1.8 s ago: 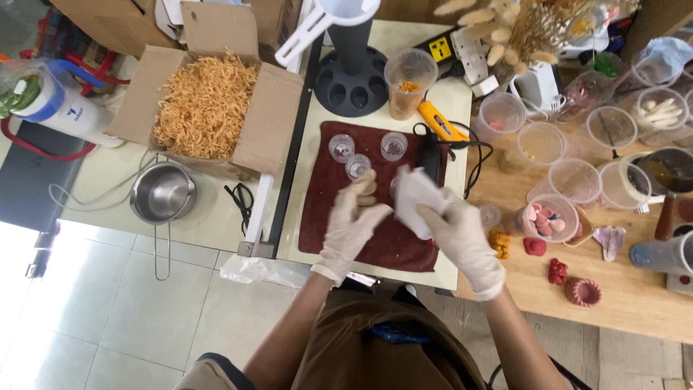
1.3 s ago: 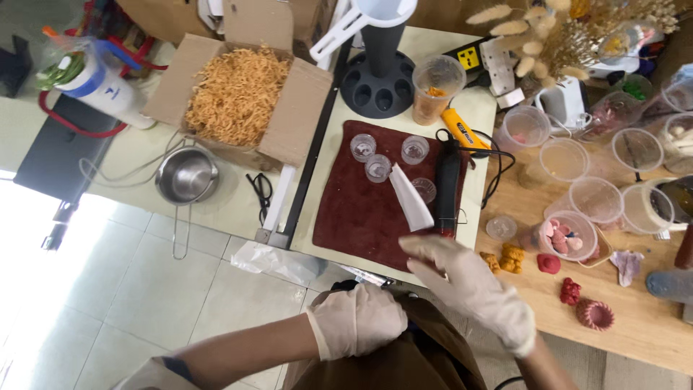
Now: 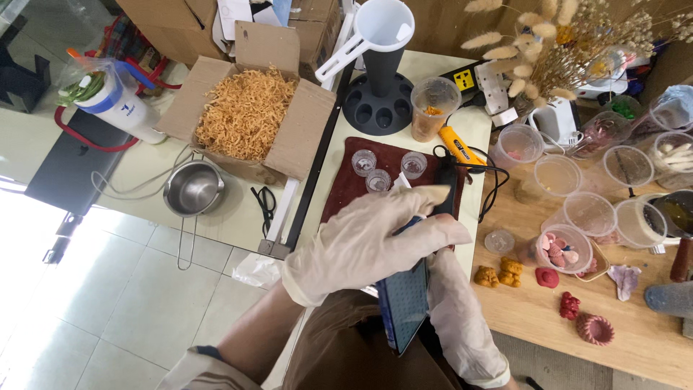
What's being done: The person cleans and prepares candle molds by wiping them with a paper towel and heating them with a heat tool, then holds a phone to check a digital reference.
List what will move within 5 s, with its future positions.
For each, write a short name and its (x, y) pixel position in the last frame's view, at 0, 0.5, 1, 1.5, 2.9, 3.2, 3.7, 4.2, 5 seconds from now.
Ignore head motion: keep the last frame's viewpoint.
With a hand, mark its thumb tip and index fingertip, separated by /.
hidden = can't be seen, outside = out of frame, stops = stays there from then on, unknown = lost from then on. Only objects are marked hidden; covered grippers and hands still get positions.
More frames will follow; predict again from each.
phone in blue cartoon case: (404, 295) (399, 291) (365, 267) (361, 259) (361, 257) (223, 253) (236, 254) (188, 140) (238, 85)
left hand: (436, 243)/(452, 227) (437, 219)/(448, 207) (374, 171)/(395, 176) (359, 166)/(387, 171) (355, 171)/(384, 171) (215, 167)/(242, 169) (266, 203)/(254, 204) (221, 68)/(194, 81) (331, 58)/(304, 6)
right hand: (452, 269)/(432, 248) (444, 246)/(401, 247) (379, 274)/(363, 260) (402, 273)/(362, 261) (409, 269)/(370, 259) (434, 250)/(395, 237) (422, 231)/(387, 235) (424, 235)/(393, 241) (460, 233)/(439, 229)

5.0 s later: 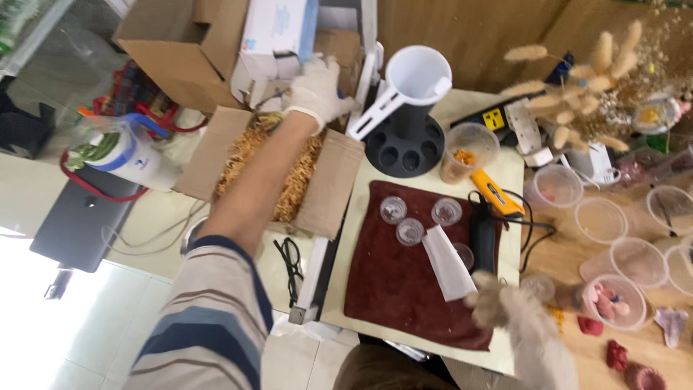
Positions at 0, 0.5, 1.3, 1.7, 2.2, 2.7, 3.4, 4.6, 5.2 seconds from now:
white paper towel: (448, 263) (448, 263) (502, 282) (479, 273) (489, 268) (505, 272) (516, 270) (500, 264) (527, 270)
phone in blue cartoon case: (270, 152) (298, 117) stops
small clear candle mold cup: (463, 257) (463, 257) (448, 260) (461, 274) (470, 274) (473, 273) (482, 283) (473, 283) (478, 292)
left hand: (357, 109)/(328, 59) (376, 251)/(373, 229) (455, 274)/(438, 237) (474, 298)/(458, 255) (489, 302)/(437, 226) (494, 305)/(442, 226) (497, 316)/(452, 236) (485, 320)/(458, 243) (496, 338)/(463, 243)
right hand: (512, 295)/(483, 287) (459, 277)/(473, 259) (517, 296)/(510, 281) (498, 260)/(483, 266) (525, 278)/(496, 251) (521, 295)/(513, 264) (544, 271)/(534, 265) (483, 331)/(508, 295) (581, 286)/(584, 279)

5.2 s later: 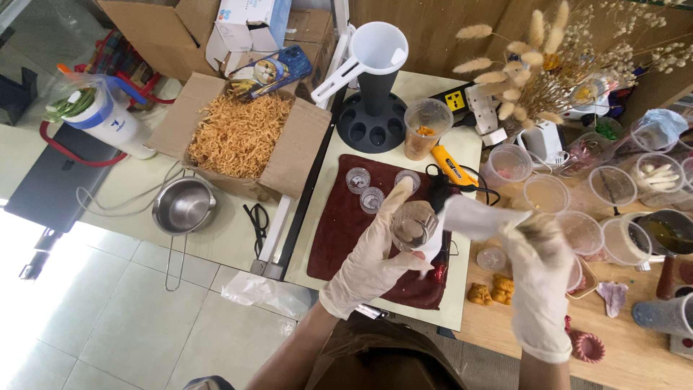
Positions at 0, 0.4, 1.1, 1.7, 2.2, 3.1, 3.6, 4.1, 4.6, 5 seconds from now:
white paper towel: (468, 220) (465, 212) (444, 240) (447, 252) (445, 249) (393, 230) (408, 231) (412, 241) (407, 245) (400, 249)
small clear candle mold cup: (414, 224) (444, 236) (473, 249) hidden hidden (431, 247) (438, 246) (431, 250) (424, 254) (419, 257)
left hand: (428, 267)/(406, 185) (460, 276)/(434, 204) (404, 189)/(392, 169) (442, 274)/(452, 218) (461, 268)/(456, 224) (411, 249)/(397, 184) (422, 265)/(421, 196) (419, 246)/(420, 185) (416, 250)/(404, 210) (384, 222)/(418, 235)
right hand: (510, 231)/(514, 225) (444, 240)/(446, 219) (492, 229)/(469, 214) (472, 225)/(456, 216) (466, 235)/(450, 223) (449, 231)/(440, 228) (428, 248)/(430, 218) (415, 262)/(429, 215) (421, 256)/(426, 210) (402, 273)/(414, 232)

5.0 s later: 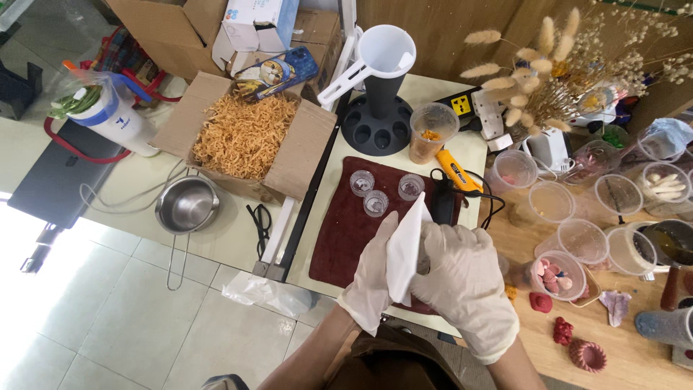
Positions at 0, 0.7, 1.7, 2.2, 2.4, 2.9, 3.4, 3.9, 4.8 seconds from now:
white paper towel: (405, 247) (392, 240) (387, 237) (397, 221) (410, 219) (413, 225) (396, 204) (400, 241) (408, 244)
small clear candle mold cup: (423, 256) (410, 249) (412, 235) (432, 227) (415, 236) (412, 248) (426, 252) (429, 255) (420, 259)
left hand: (389, 220)/(423, 233) (390, 212)/(420, 224) (402, 218)/(416, 209) (376, 202)/(389, 207) (395, 206)/(405, 199) (410, 230)/(403, 223) (390, 207)/(404, 204) (395, 246)/(420, 234) (406, 263)/(425, 235)
right hand: (407, 271)/(418, 230) (390, 258)/(427, 230) (387, 263)/(402, 217) (409, 243)/(426, 212) (398, 254)/(411, 228) (396, 264)/(411, 229) (407, 275)/(408, 242) (415, 282)/(420, 204) (416, 288)/(406, 201)

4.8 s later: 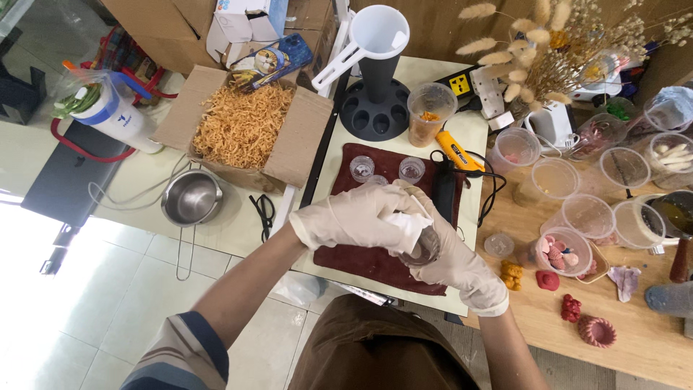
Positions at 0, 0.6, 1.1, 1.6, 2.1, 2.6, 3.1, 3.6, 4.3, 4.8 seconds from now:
white paper towel: (406, 231) (403, 203) (409, 220) (404, 199) (408, 223) (408, 194) (418, 215) (419, 195) (417, 181) (436, 212)
small clear candle mold cup: (420, 246) (411, 220) (415, 242) (415, 219) (410, 251) (417, 213) (418, 242) (426, 216) (424, 206) (435, 236)
left hand: (404, 249)/(423, 221) (407, 203)/(398, 198) (414, 220)/(405, 223) (407, 195)/(400, 193) (410, 229)/(407, 231) (404, 193)/(400, 192) (419, 223)/(414, 223) (418, 195)/(413, 192) (417, 188)/(414, 179) (437, 218)/(428, 218)
right hand: (416, 275)/(405, 188) (373, 234)/(406, 197) (394, 272)/(393, 240) (380, 231)/(408, 195) (419, 282)/(385, 242) (384, 222)/(408, 190) (414, 292)/(383, 253) (395, 226)/(411, 194) (379, 227)/(418, 181) (424, 268)/(410, 207)

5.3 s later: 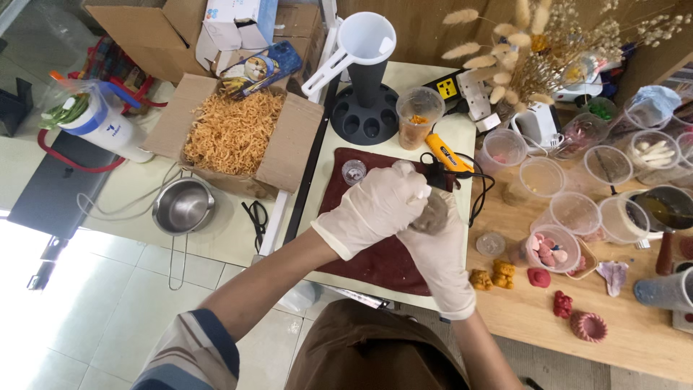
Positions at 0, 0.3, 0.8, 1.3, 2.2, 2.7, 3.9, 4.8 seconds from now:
white paper towel: (420, 195) (430, 214) (359, 222) (301, 228) (318, 236) (369, 247) hidden hidden
small clear candle mold cup: (429, 213) (429, 237) (431, 230) (408, 222) (401, 208) stops
small clear candle mold cup: hidden hidden hidden (366, 190) (366, 190) (366, 190) (375, 185) (379, 208)
left hand: (419, 194)/(413, 188) (430, 217)/(421, 216) (429, 200)/(418, 216) (292, 220)/(301, 222) (304, 232)/(331, 224) (361, 239)/(372, 226) (383, 200)/(377, 197) (382, 233)/(385, 183)
right hand: (394, 224)/(419, 184) (409, 266)/(416, 240) (419, 277)/(401, 240) (390, 235)/(397, 206) (392, 217)/(402, 192) (383, 231)/(378, 242) (458, 251)/(459, 241) (419, 229)/(414, 218)

